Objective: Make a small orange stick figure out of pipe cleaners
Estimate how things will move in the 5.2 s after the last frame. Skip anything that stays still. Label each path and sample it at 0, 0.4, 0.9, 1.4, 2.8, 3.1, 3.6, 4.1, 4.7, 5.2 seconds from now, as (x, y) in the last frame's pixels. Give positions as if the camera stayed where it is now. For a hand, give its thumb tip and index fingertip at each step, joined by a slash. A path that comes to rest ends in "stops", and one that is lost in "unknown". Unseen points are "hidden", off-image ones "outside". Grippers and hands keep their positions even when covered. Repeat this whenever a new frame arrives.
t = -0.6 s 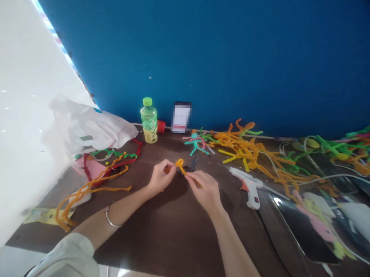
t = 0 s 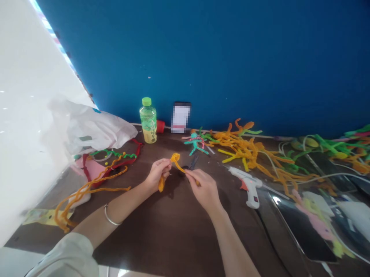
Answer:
orange pipe cleaner figure: (173, 162) (173, 163) (177, 172) (185, 187) (177, 164) (178, 165) (179, 167) (181, 179) (185, 182) (185, 179)
left hand: (172, 161)/(168, 165) (170, 162)/(166, 164) (174, 171)/(171, 171) (183, 186)/(180, 187) (174, 165)/(172, 167) (176, 165)/(173, 168) (175, 167)/(172, 168) (179, 177)/(173, 177) (181, 184)/(179, 184) (180, 183)/(180, 184)
right hand: (189, 175)/(184, 171) (190, 174)/(187, 173) (192, 174)/(187, 173) (195, 173)/(191, 171) (188, 177)/(183, 173) (188, 177)/(182, 173) (190, 175)/(184, 172) (191, 175)/(188, 175) (194, 174)/(189, 171) (194, 171)/(194, 168)

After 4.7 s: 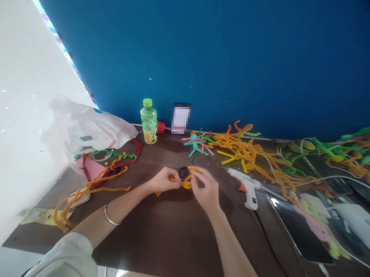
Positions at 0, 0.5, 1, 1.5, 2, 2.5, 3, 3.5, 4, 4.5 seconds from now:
orange pipe cleaner figure: (184, 183) (185, 180) (182, 173) (180, 168) stops
left hand: (181, 185)/(179, 185) (180, 184)/(180, 185) (178, 178)/(177, 181) (176, 174)/(174, 178) stops
right hand: (194, 175)/(189, 172) (194, 172)/(194, 169) (198, 171)/(197, 173) (199, 168)/(198, 171) (199, 172)/(196, 170) (201, 170)/(202, 170) (201, 171)/(204, 170) (200, 170)/(201, 170) (200, 170)/(200, 169) (202, 169)/(203, 168)

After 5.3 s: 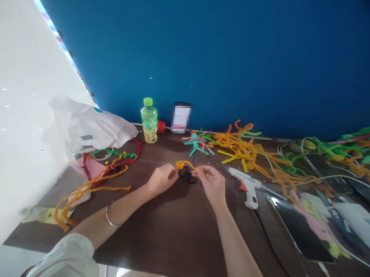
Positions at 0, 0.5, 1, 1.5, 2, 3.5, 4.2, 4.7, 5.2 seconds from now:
left hand: (175, 171)/(175, 174) (175, 172)/(178, 170) (180, 175)/(183, 169) (182, 173)/(182, 178) (181, 175)/(183, 177) (185, 174)/(180, 179) (182, 173)/(178, 179) (183, 173)/(181, 179) (178, 167)/(175, 175)
right hand: (198, 169)/(199, 168) (200, 168)/(200, 170) (190, 173)/(193, 172) (185, 175)/(188, 174) (186, 175)/(184, 175) (186, 177)/(183, 180) (184, 178)/(180, 181) (184, 177)/(183, 183) (193, 174)/(190, 174)

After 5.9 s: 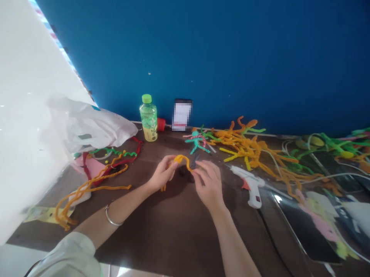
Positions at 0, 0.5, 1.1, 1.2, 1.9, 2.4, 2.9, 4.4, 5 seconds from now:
orange pipe cleaner figure: (177, 160) (178, 163) (184, 179) (184, 179) (191, 188) (186, 178) (179, 164) (176, 162) (179, 174)
left hand: (178, 162)/(177, 160) (177, 162)/(173, 168) (183, 174)/(188, 187) (183, 172)/(189, 187) (188, 193)/(189, 191) (183, 183)/(181, 180) (176, 167)/(177, 162) (174, 159)/(174, 167) (178, 172)/(179, 181)
right hand: (195, 173)/(192, 172) (204, 167)/(202, 166) (199, 168)/(197, 169) (199, 168)/(197, 169) (206, 166)/(205, 166) (199, 170)/(196, 170) (190, 177)/(188, 179) (193, 174)/(186, 171) (196, 174)/(187, 170)

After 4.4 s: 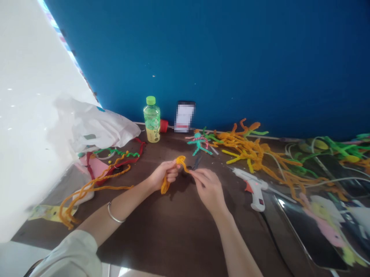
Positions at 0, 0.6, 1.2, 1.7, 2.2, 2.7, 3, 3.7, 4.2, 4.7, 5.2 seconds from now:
orange pipe cleaner figure: (179, 163) (182, 175) (190, 186) (187, 173) (185, 169) (185, 171) (182, 174) (180, 173) (183, 178) (188, 184) (188, 184)
left hand: (177, 161)/(177, 168) (181, 173)/(182, 182) (189, 185)/(189, 192) (187, 173)/(187, 178) (184, 168)/(183, 174) (185, 170)/(188, 177) (182, 164)/(183, 179) (181, 164)/(177, 177) (185, 171)/(183, 179) (190, 181)/(187, 186) (192, 181)/(189, 182)
right hand: (196, 176)/(189, 172) (199, 176)/(190, 171) (199, 175)/(193, 172) (199, 174)/(196, 173) (195, 176)/(191, 174) (198, 178)/(189, 171) (197, 179)/(187, 174) (194, 175)/(197, 170) (193, 176)/(195, 174) (196, 175)/(195, 178) (196, 177)/(192, 179)

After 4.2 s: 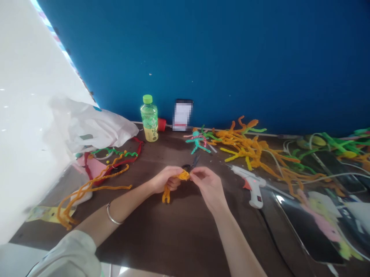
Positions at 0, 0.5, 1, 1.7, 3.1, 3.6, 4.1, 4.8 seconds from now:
orange pipe cleaner figure: (181, 176) (186, 183) (186, 182) (185, 181) (181, 176) (183, 179) (182, 170) (178, 166)
left hand: (183, 170)/(181, 178) (188, 179)/(185, 185) (190, 180)/(187, 180) (187, 175)/(184, 180) (184, 172)/(188, 170) (185, 175)/(188, 167) (182, 170)/(182, 158) (177, 163)/(182, 163)
right hand: (191, 174)/(193, 172) (194, 174)/(192, 176) (194, 176)/(190, 178) (193, 177)/(188, 176) (192, 173)/(191, 168) (192, 173)/(190, 172) (183, 175)/(186, 171) (185, 173)/(181, 184)

